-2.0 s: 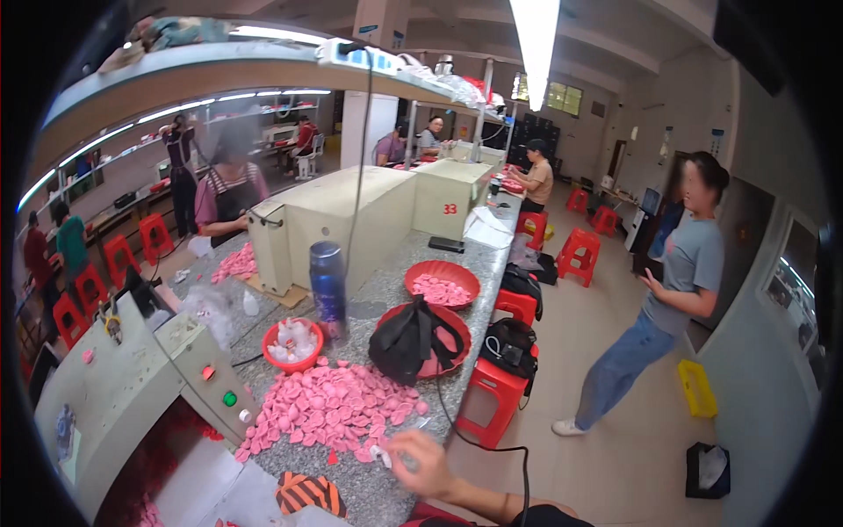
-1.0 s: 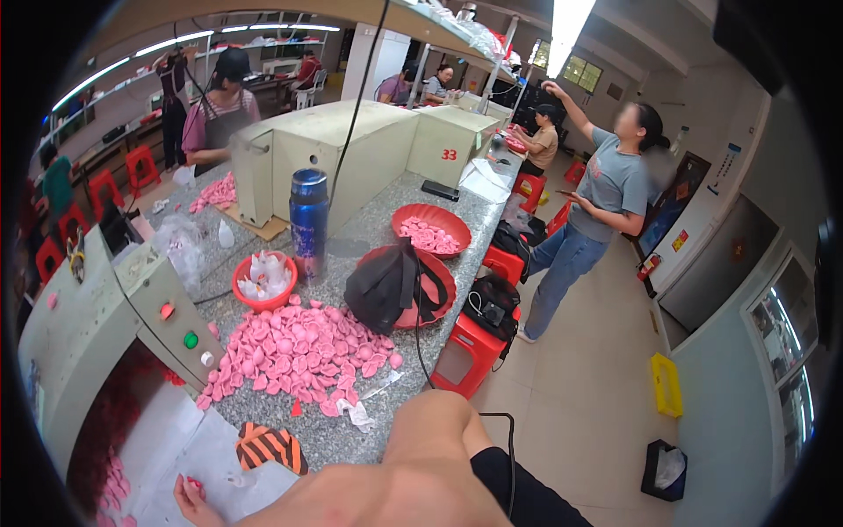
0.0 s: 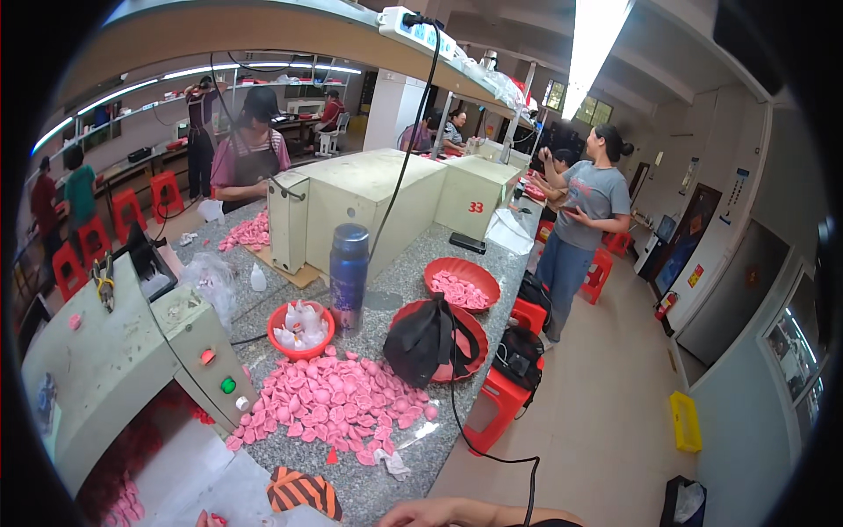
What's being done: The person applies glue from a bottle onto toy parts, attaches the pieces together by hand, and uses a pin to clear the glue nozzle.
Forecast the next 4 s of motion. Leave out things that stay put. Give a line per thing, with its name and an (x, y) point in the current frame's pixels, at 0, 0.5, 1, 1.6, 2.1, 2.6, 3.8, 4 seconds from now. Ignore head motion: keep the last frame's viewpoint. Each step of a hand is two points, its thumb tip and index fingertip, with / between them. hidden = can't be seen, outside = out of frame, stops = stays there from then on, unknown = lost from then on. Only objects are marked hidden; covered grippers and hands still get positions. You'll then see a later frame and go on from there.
pink and red toy part: (216, 520) (196, 508) (205, 498) (227, 498) (199, 486) (204, 497) (159, 449) (146, 468)
left hand: (215, 522)/(210, 514) (195, 510)/(189, 500) (204, 499)/(199, 493) (213, 501)/(206, 492) (193, 489)/(187, 479) (199, 494)/(192, 485) (148, 472)/(131, 451) (138, 484)/(123, 461)
right hand: outside (450, 512)/(444, 516) (445, 524)/(440, 525) outside unknown

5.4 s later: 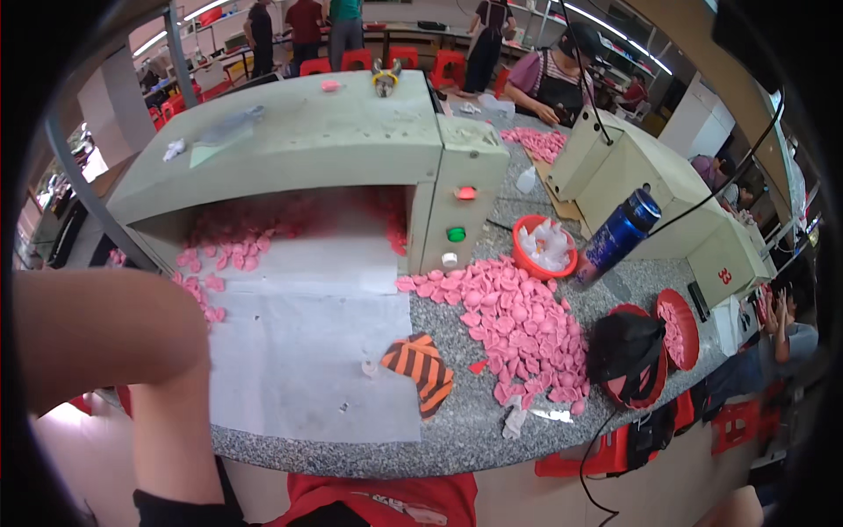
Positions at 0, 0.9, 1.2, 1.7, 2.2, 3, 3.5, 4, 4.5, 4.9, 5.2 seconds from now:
pink and red toy part: hidden (165, 267) (304, 323) hidden hidden hidden hidden hidden hidden (332, 335) (343, 336)
left hand: (186, 204)/(195, 143) (188, 288)/(190, 256) (300, 325)/(306, 312) (337, 351)/(339, 339) (338, 378)/(332, 362) (337, 394)/(342, 374) (335, 391)/(336, 379) (335, 382)/(337, 373) (333, 381)/(340, 365) (305, 336)/(327, 314) (321, 338)/(339, 309)
right hand: (532, 506)/(530, 515) (542, 519)/(537, 522) (444, 485)/(439, 480) (346, 376)/(353, 344) (351, 388)/(355, 373) (351, 412)/(366, 390) (344, 408)/(359, 394) (346, 401)/(361, 386) (355, 398)/(364, 384) (433, 381)/(457, 350) (399, 389)/(421, 345)

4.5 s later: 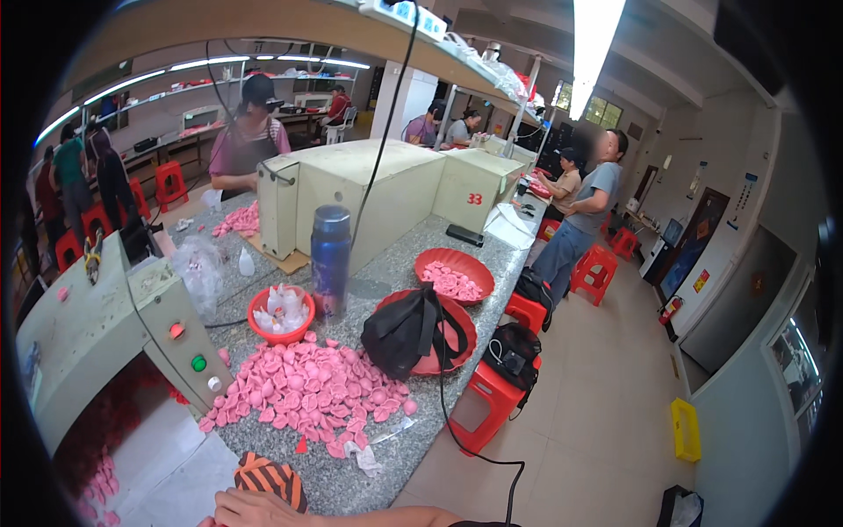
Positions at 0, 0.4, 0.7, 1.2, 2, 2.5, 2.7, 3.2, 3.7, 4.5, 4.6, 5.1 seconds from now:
pink and red toy part: hidden (188, 501) (189, 496) (181, 483) (213, 484) (219, 504) (219, 501) (220, 496) (229, 498) (211, 493) (205, 499) (207, 498)
small glue bottle: (231, 498) (231, 498) (231, 498) (231, 498) (234, 439) (226, 501) (226, 499) (226, 493) (230, 495) (218, 472) (210, 476) (222, 458)
left hand: outside/(212, 519) (173, 514)/(174, 488) (179, 508)/(173, 478) (170, 492)/(168, 467) (197, 490)/(205, 473) (205, 502)/(206, 495) (211, 500)/(211, 501) (209, 492)/(209, 490) (218, 497)/(215, 489) (196, 499)/(203, 475) (191, 506)/(195, 482) (191, 501)/(195, 482)
right hand: outside/(228, 520) (266, 483)/(254, 450) (270, 503)/(248, 461) (239, 499)/(227, 472) (238, 448)/(233, 437) (231, 506)/(212, 493) (226, 510)/(220, 493) (223, 500)/(223, 487) (231, 506)/(230, 493) (237, 483)/(225, 462) (226, 486)/(211, 465) (224, 466)/(213, 448)

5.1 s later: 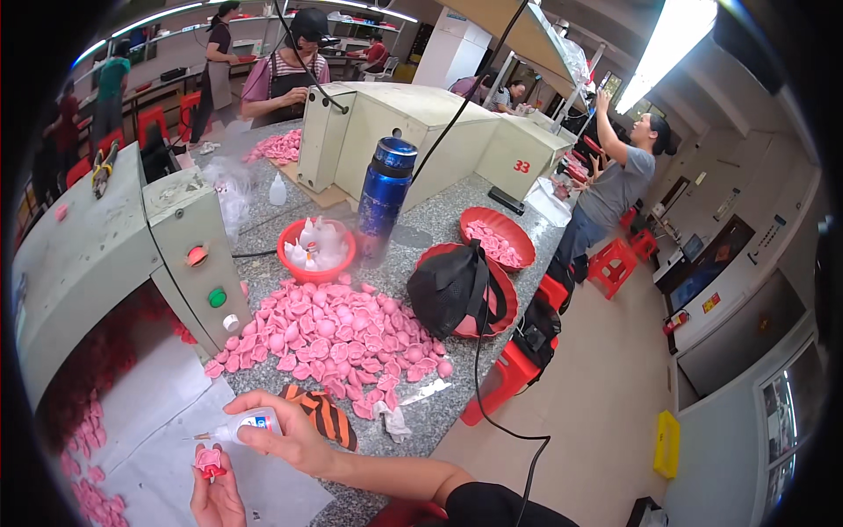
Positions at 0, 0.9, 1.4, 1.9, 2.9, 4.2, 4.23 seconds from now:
pink and red toy part: (208, 462) (238, 460) (238, 463) hidden hidden (234, 458) (230, 459)
small glue bottle: (246, 427) (283, 477) (277, 482) (278, 479) (277, 482) (276, 456) (278, 449)
left hand: (191, 467)/(195, 443) (205, 468)/(222, 446) (204, 469)/(221, 447) unknown
right hand: (243, 433)/(229, 409) (271, 482)/(259, 462) (263, 485)/(250, 467) (263, 484)/(251, 466) (263, 484)/(250, 468) (267, 461)/(257, 436) (269, 454)/(259, 428)

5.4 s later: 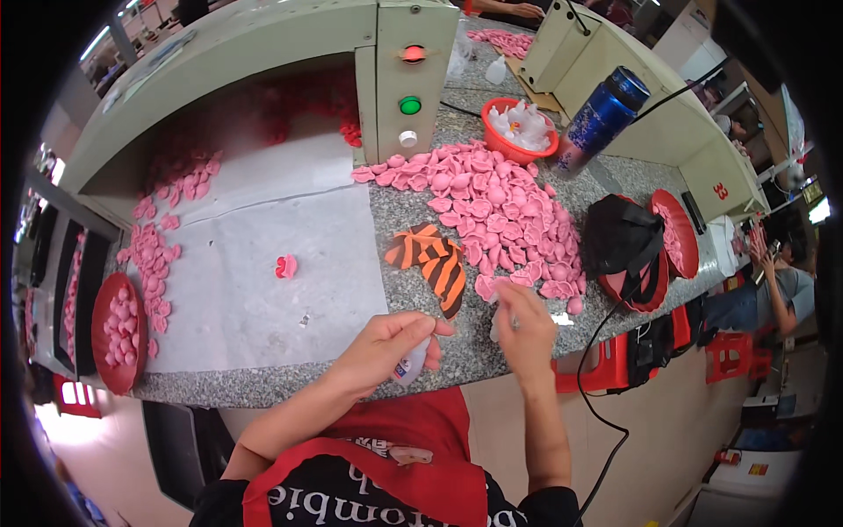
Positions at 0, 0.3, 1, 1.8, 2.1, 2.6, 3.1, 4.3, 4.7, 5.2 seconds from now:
small glue bottle: (411, 361) (390, 364) (403, 438) (422, 433) (419, 431) (418, 433) (421, 431) (417, 433) (420, 432) (418, 409)
orange and black striped cloth: (429, 261) (430, 273) (446, 254) stops
thin metal pin tool: (561, 319) (561, 319) (506, 351) (427, 389) (416, 384) (422, 381) (413, 386) (412, 387) (411, 380) (526, 328)
left hand: (430, 319)/(449, 334) (406, 325)/(425, 334) (407, 401)/(423, 410) (420, 394)/(432, 397) (418, 395)/(429, 396) (418, 398)/(427, 397) (421, 394)/(428, 390) (423, 392)/(432, 394) (422, 392)/(432, 392) (427, 387)/(427, 387)
right hand: (504, 303)/(503, 286) (447, 279)/(444, 269) (508, 285)/(509, 267) (461, 390)/(452, 380) (451, 395)/(438, 380) (455, 391)/(444, 376) (444, 399)/(434, 382) (450, 396)/(433, 383) (443, 393)/(432, 377) (536, 324)/(532, 307)

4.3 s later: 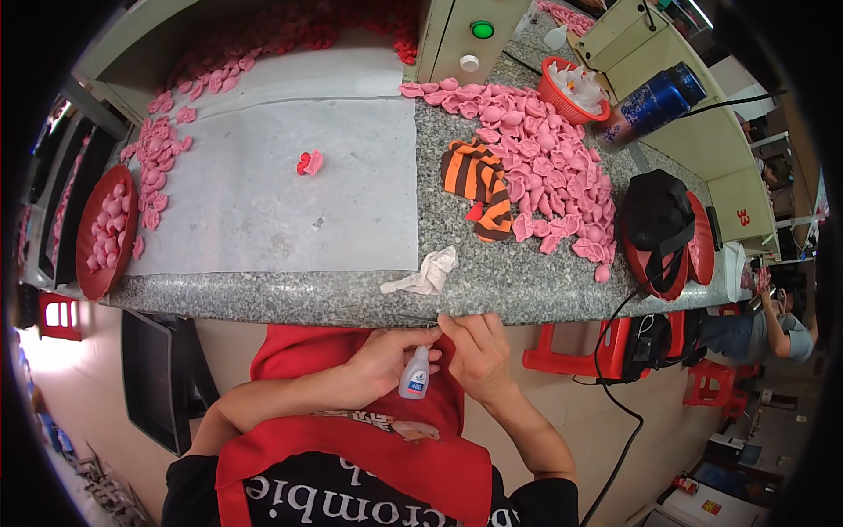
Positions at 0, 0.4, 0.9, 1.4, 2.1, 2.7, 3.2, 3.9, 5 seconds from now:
pink and red toy part: (310, 163) (310, 163) (310, 163) (311, 155) (297, 178) (340, 142) (330, 151) (371, 148) hidden
small glue bottle: (416, 374) (420, 373) (436, 337) (428, 263) (456, 198) (417, 104) (413, 125) (440, 169) (421, 167)
thin metal pin tool: (421, 319) (422, 311) (555, 275) (564, 267) stops
left hand: (431, 328)/(440, 332) (431, 327)/(441, 330) (451, 312)/(451, 312) (324, 155)/(318, 120) (295, 150)/(302, 156) (335, 132)/(358, 130) (314, 145)/(340, 140) (327, 128)/(366, 126) unknown
right hand: (460, 337)/(448, 317) (455, 332)/(447, 310) (564, 275)/(566, 254) (410, 282)/(402, 248) (437, 207)/(437, 188) (405, 109)/(424, 78) (399, 127)/(402, 109) (409, 181)/(435, 139) (395, 169)/(410, 132)

